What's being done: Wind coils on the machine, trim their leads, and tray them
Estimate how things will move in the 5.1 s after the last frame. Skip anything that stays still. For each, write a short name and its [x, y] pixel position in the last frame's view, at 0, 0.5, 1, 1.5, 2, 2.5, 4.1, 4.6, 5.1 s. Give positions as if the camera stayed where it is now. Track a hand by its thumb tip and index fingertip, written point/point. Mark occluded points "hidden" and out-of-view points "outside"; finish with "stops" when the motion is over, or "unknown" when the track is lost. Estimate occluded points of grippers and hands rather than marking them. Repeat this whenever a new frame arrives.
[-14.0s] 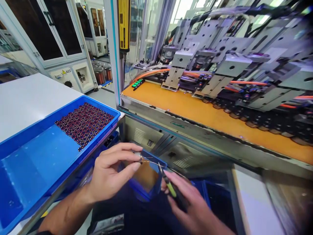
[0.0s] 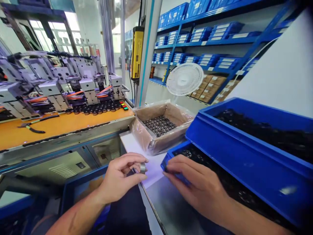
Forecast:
silver stator core: [143, 168] [141, 185] [146, 188] [145, 190] [145, 190] [143, 193] hidden [135, 184] [134, 183]
black plastic end cap: [164, 167] [151, 188] [150, 189] [149, 192] [149, 192] [146, 195] hidden [132, 183] [131, 183]
left hand: [146, 178]/[146, 163] [144, 194]/[143, 179] [153, 204]/[150, 181] [151, 208]/[148, 182] [152, 208]/[149, 183] [150, 210]/[146, 184] unknown
right hand: [171, 172]/[169, 174] [151, 192]/[152, 193] [153, 193]/[150, 195] [154, 196]/[151, 186] [155, 196]/[149, 189] [152, 198]/[146, 188] [290, 101]/[300, 95] unknown

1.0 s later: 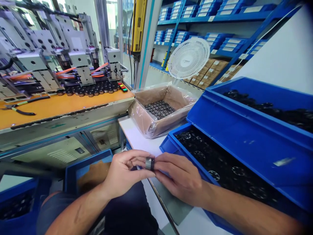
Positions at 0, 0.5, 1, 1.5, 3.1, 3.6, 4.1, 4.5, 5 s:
silver stator core: [149, 164] [148, 165] [147, 166] [145, 169] hidden [136, 161] [136, 161] [152, 169] [149, 168]
black plastic end cap: [153, 164] [153, 167] [152, 167] [149, 170] hidden [133, 161] [133, 160] [148, 168] [146, 168]
black plastic end cap: hidden hidden hidden hidden hidden hidden [178, 140] [156, 170] [153, 169]
right hand: [157, 168]/[153, 170] [158, 170]/[154, 162] [158, 170]/[153, 164] [155, 172]/[149, 164] [311, 67]/outside unknown

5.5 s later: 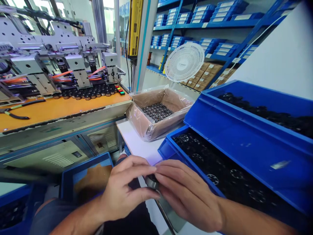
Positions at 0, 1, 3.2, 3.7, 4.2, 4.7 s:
silver stator core: [151, 183] [157, 170] hidden hidden hidden hidden
black plastic end cap: [153, 178] [157, 166] hidden hidden hidden hidden
silver stator core: hidden hidden hidden hidden [157, 116] [136, 161]
left hand: [161, 199]/[158, 172] [153, 178]/[157, 165] [163, 116]/[162, 114] [164, 117]/[163, 115] [161, 120]/[159, 110] [142, 171]/[140, 155]
right hand: [163, 186]/[156, 180] [167, 172]/[159, 169] unknown

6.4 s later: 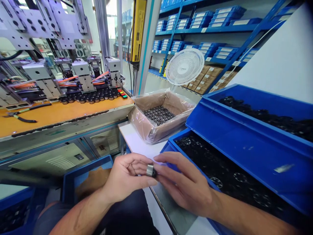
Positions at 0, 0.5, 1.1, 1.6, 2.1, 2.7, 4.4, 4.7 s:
silver stator core: [150, 170] [151, 172] [151, 172] [151, 174] [151, 173] [154, 175] [123, 159] [139, 163]
black plastic end cap: [154, 173] [156, 173] [156, 174] [156, 177] [156, 175] [159, 177] [120, 159] [136, 163]
left hand: [158, 189]/[152, 164] [159, 188]/[154, 164] [159, 189]/[154, 165] [159, 192]/[154, 167] [160, 191]/[154, 166] [166, 194]/[155, 170] [131, 168]/[128, 152] [148, 175]/[144, 156]
right hand: [161, 175]/[152, 169] [160, 177]/[155, 170] [162, 178]/[155, 170] [162, 178]/[156, 171] [161, 179]/[156, 171] [162, 182]/[157, 171] unknown

